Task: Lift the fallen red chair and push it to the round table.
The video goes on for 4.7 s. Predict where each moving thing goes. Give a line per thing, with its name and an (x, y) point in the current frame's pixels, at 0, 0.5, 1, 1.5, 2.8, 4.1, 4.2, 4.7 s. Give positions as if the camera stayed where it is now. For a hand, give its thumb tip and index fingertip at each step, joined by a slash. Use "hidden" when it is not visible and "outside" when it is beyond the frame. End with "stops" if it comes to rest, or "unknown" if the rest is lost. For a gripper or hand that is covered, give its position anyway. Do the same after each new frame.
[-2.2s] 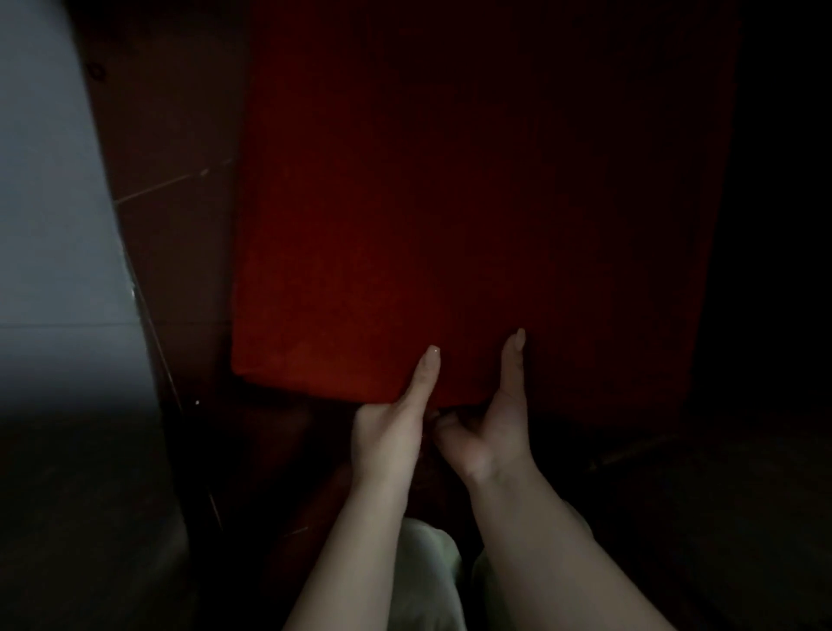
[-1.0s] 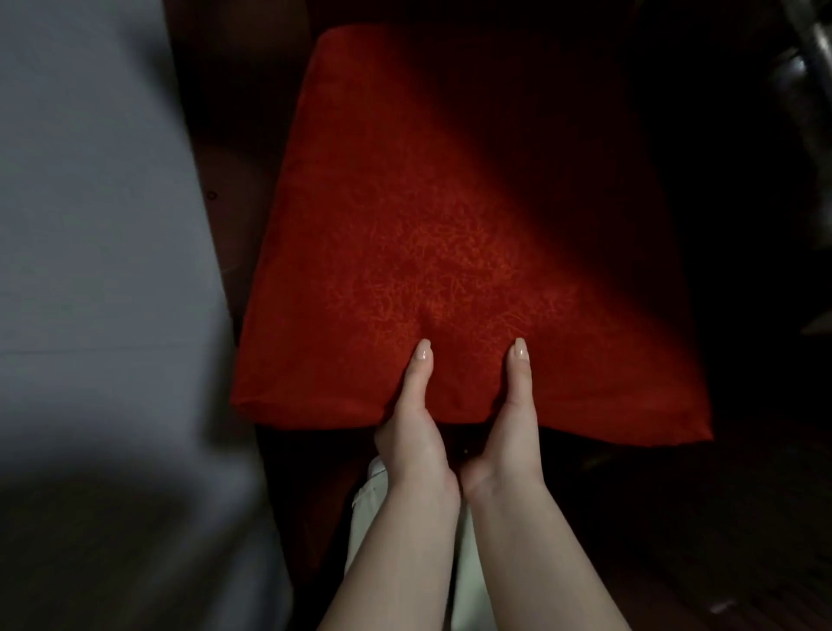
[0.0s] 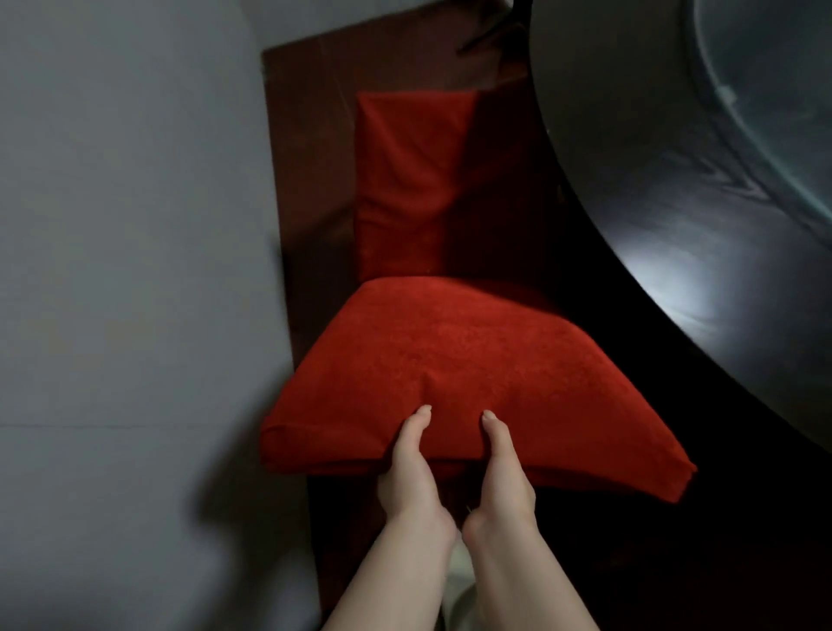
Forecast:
red fabric-covered chair: (462, 306) (464, 218) (448, 114) (444, 86) (460, 213) (460, 213) hidden hidden
left hand: (442, 405)/(434, 421) (423, 243)/(407, 253) (390, 114)/(380, 157) (405, 42)/(391, 83) outside outside outside outside
right hand: (474, 410)/(470, 432) (484, 270)/(481, 308) (479, 142)/(489, 149) (456, 62)/(466, 113) outside outside outside outside

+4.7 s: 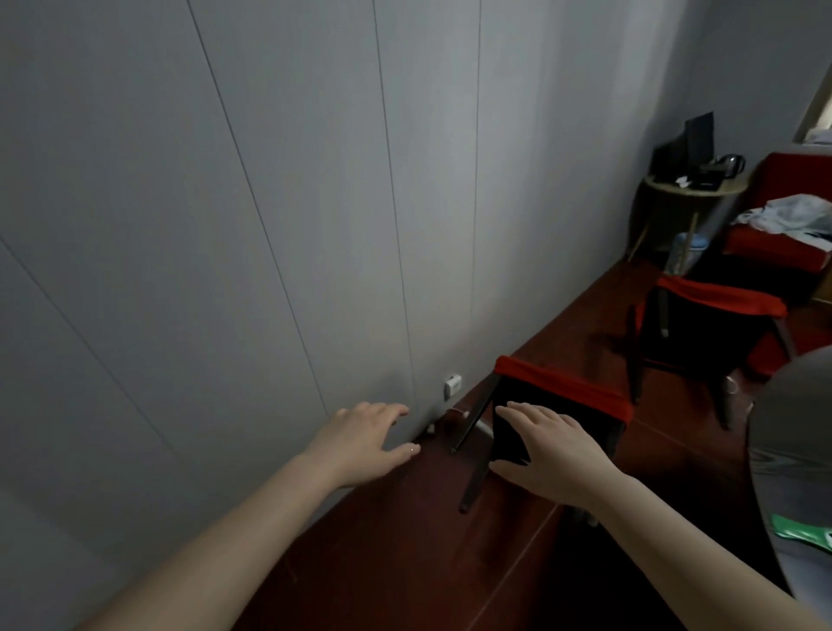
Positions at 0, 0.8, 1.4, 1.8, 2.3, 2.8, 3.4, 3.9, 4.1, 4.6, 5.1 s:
left hand: (419, 440)/(410, 401) (418, 300)/(426, 283) (471, 254)/(478, 245) (508, 243)/(521, 234) (542, 241)/(556, 236) (556, 246)/(568, 245) (581, 250)/(591, 255) (565, 292)/(569, 298) (563, 311)/(565, 316) (555, 362)/(548, 366) (545, 378)/(535, 390)
right hand: (486, 456)/(494, 396) (445, 323)/(470, 299) (482, 269)/(506, 255) (515, 253)/(545, 243) (550, 249)/(578, 243) (564, 249)/(589, 249) (582, 245)/(608, 252) (566, 295)/(582, 310) (567, 316)/(574, 333) (563, 376)/(555, 385) (536, 401)/(517, 400)

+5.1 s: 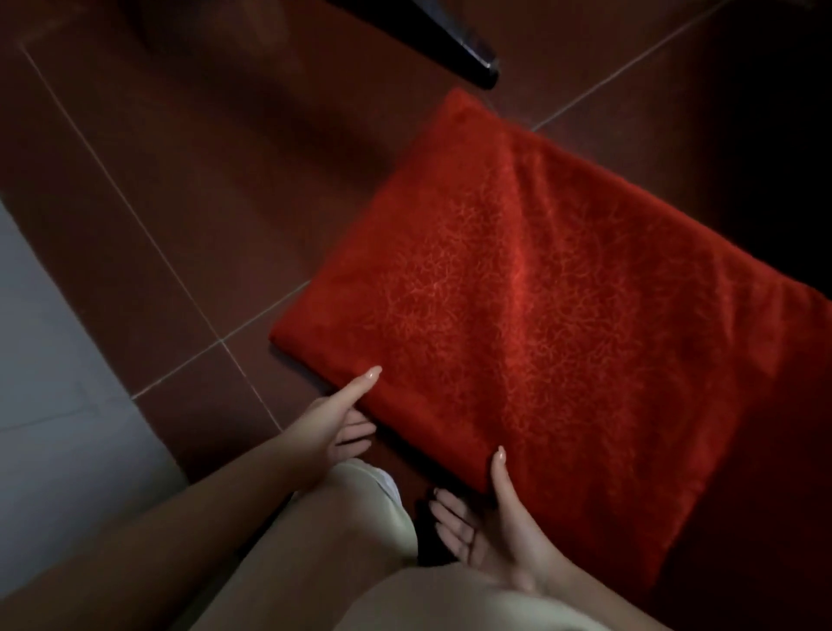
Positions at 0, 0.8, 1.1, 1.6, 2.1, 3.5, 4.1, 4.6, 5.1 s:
red fabric-covered chair: (624, 377) (605, 350) (645, 355) (713, 356) (790, 310) outside outside outside outside
left hand: (387, 369)/(375, 384) (410, 341)/(397, 358) (431, 314)/(414, 340) (480, 243)/(452, 276) (624, 158)/(562, 223) outside outside/(772, 103) outside/(673, 72) unknown
right hand: (489, 450)/(433, 498) (514, 419)/(471, 443) (555, 402)/(502, 429) (671, 377)/(593, 406) outside/(812, 361) unknown

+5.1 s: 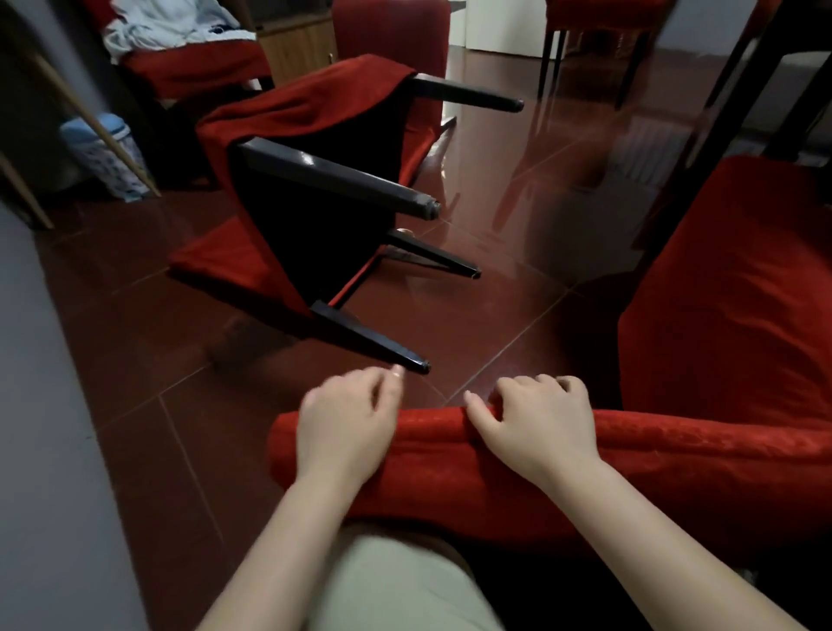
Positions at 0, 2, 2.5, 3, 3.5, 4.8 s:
red fabric-covered chair: (663, 436) (617, 409) (486, 404) (504, 158) hidden hidden
left hand: (398, 364)/(391, 387) (244, 543)/(284, 535) unknown
right hand: (470, 388)/(498, 411) (301, 416)/(346, 442) (287, 429)/(337, 456) outside/(133, 343) unknown

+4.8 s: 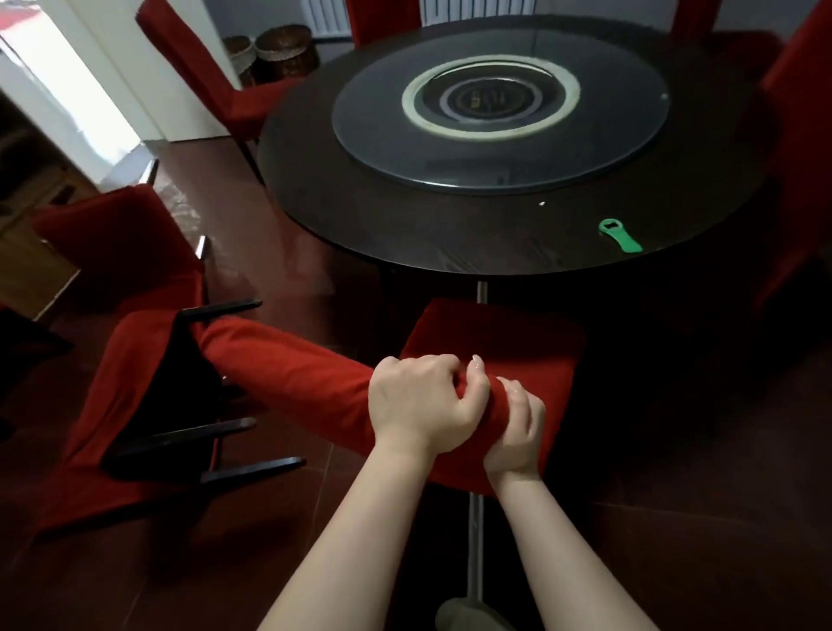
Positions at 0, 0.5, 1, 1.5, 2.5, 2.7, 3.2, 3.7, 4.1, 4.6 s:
red fabric-covered chair: (435, 384) (476, 403) (474, 402) (437, 457) hidden hidden hidden hidden hidden hidden
left hand: (474, 355)/(450, 397) (539, 409)/(509, 442) (547, 428)/(517, 451) (259, 335)/(249, 352) outside outside outside outside outside outside
right hand: (516, 378)/(478, 390) (552, 427)/(528, 434) (564, 431)/(539, 444) (344, 333)/(343, 325) outside outside outside outside outside outside

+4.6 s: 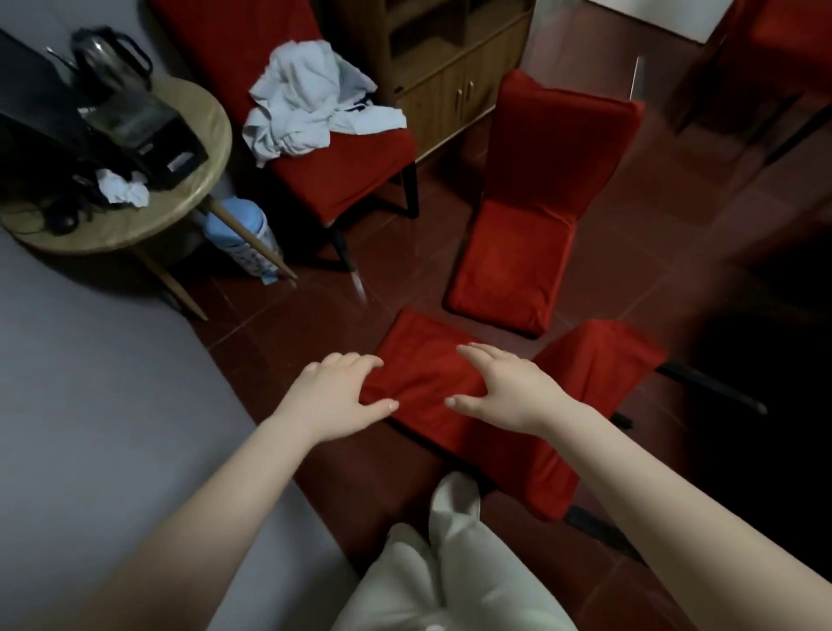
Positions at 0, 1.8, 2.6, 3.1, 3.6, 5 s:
red fabric-covered chair: (520, 416) (520, 416) (464, 392) (461, 392) (469, 386) (528, 347)
left hand: (398, 397)/(382, 354) (410, 412)/(401, 436) (406, 403)/(406, 408) (407, 401)/(407, 408) (411, 382)/(412, 391) (446, 325)/(435, 329)
right hand: (445, 397)/(459, 338) (432, 421)/(424, 439) (443, 424)/(443, 424) (445, 421)/(444, 419) (451, 400)/(454, 401) (486, 343)/(485, 359)

